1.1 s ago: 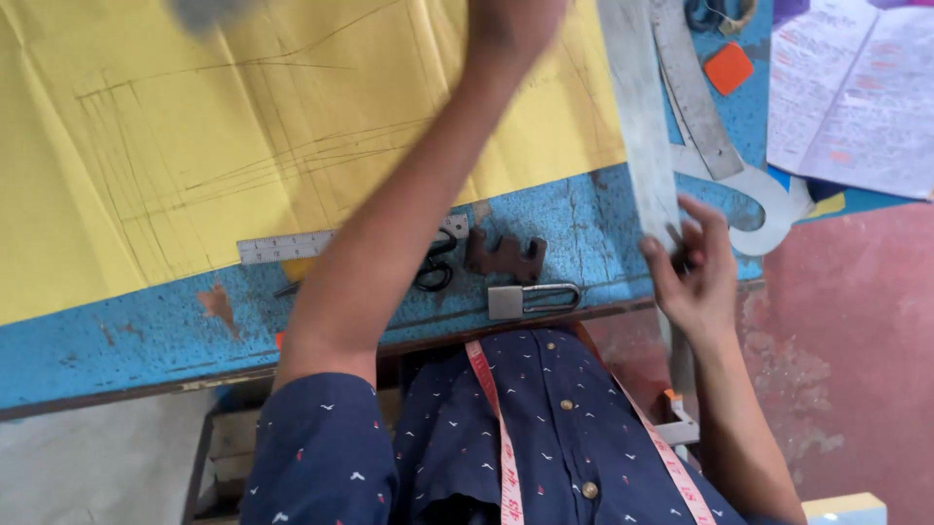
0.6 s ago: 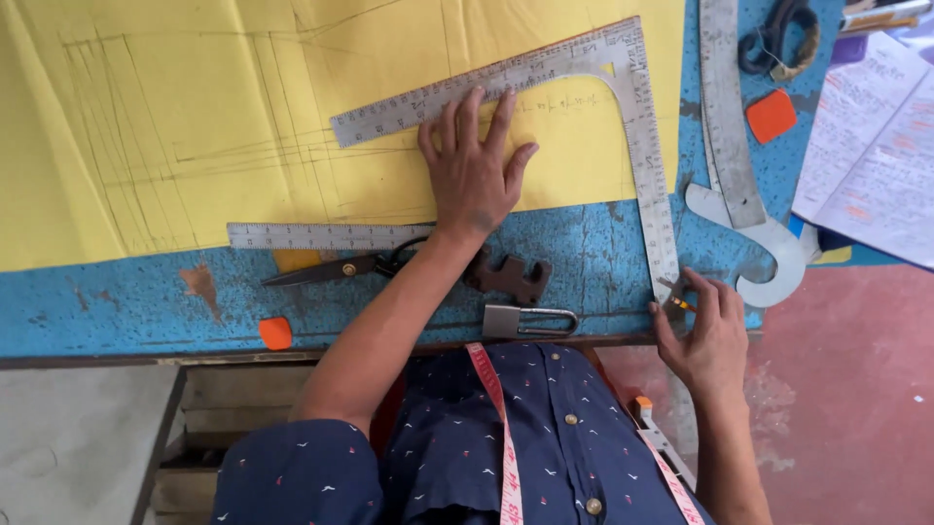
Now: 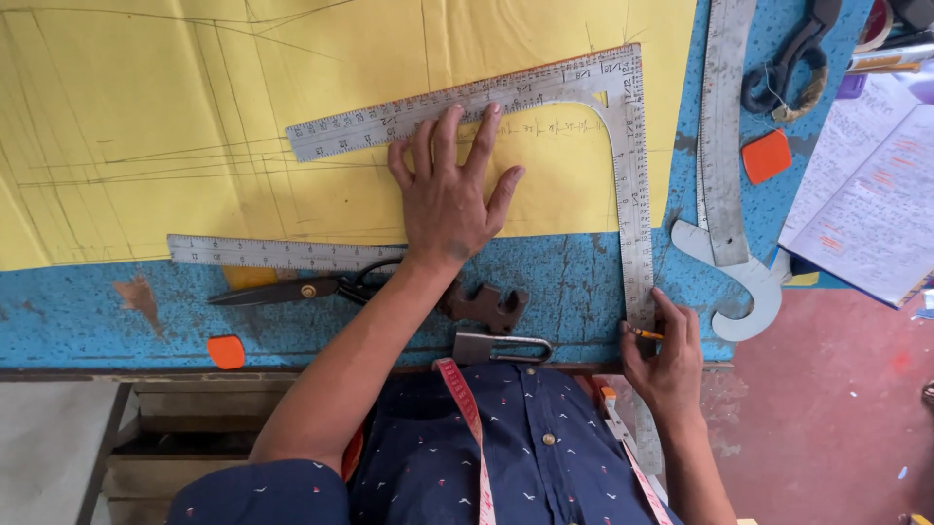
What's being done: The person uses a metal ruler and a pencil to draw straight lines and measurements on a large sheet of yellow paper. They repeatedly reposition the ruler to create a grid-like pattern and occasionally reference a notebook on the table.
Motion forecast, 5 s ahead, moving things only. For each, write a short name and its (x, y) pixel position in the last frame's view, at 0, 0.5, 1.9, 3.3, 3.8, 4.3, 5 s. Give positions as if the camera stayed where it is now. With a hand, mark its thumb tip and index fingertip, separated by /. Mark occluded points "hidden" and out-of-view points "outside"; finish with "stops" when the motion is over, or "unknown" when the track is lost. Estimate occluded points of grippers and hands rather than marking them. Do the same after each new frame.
L-shaped metal ruler: (628, 139) (631, 133) (577, 83) (635, 135) (636, 122) (638, 124) (649, 114)
yellow pencil: (647, 334) (678, 320) (601, 55) (760, 10) (656, 121) (659, 120) (544, 66)
left hand: (520, 169)/(495, 106) (522, 167)/(495, 106) (528, 163)/(503, 105) (531, 164)/(505, 108) (528, 163)/(512, 112) (525, 163)/(516, 115) (529, 162)/(509, 118)
right hand: (625, 328)/(656, 292) (661, 313)/(679, 283) (591, 63)/(574, 50) (733, 7)/(709, 19) (629, 151)/(646, 109) (632, 154)/(650, 109) (533, 64)/(517, 69)

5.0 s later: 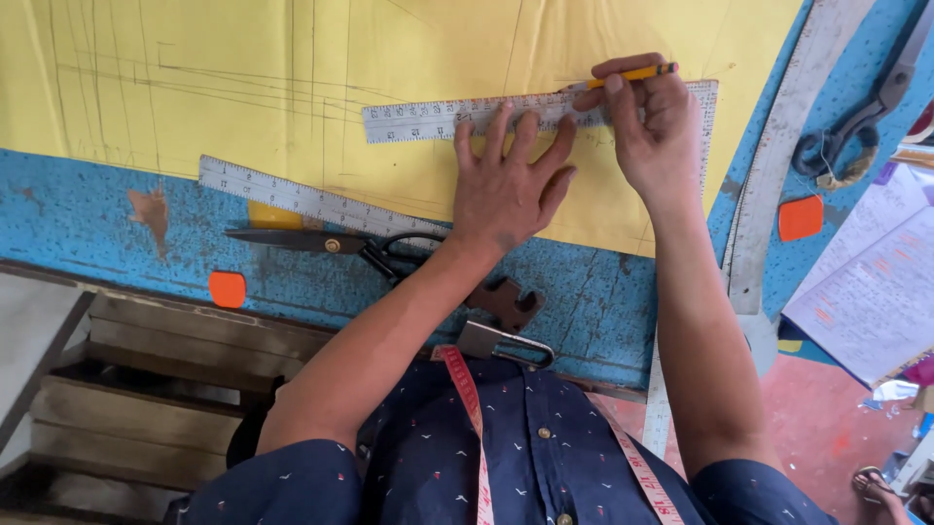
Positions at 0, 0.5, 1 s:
L-shaped metal ruler: (703, 149) (684, 171) (746, 101)
yellow pencil: (622, 77) (693, 141) (755, 198)
left hand: (574, 169)/(566, 121) (570, 166)/(562, 116) (331, 76)/(262, 6)
right hand: (613, 72)/(593, 75) (826, 145)/(806, 148) (709, 203)/(750, 175)

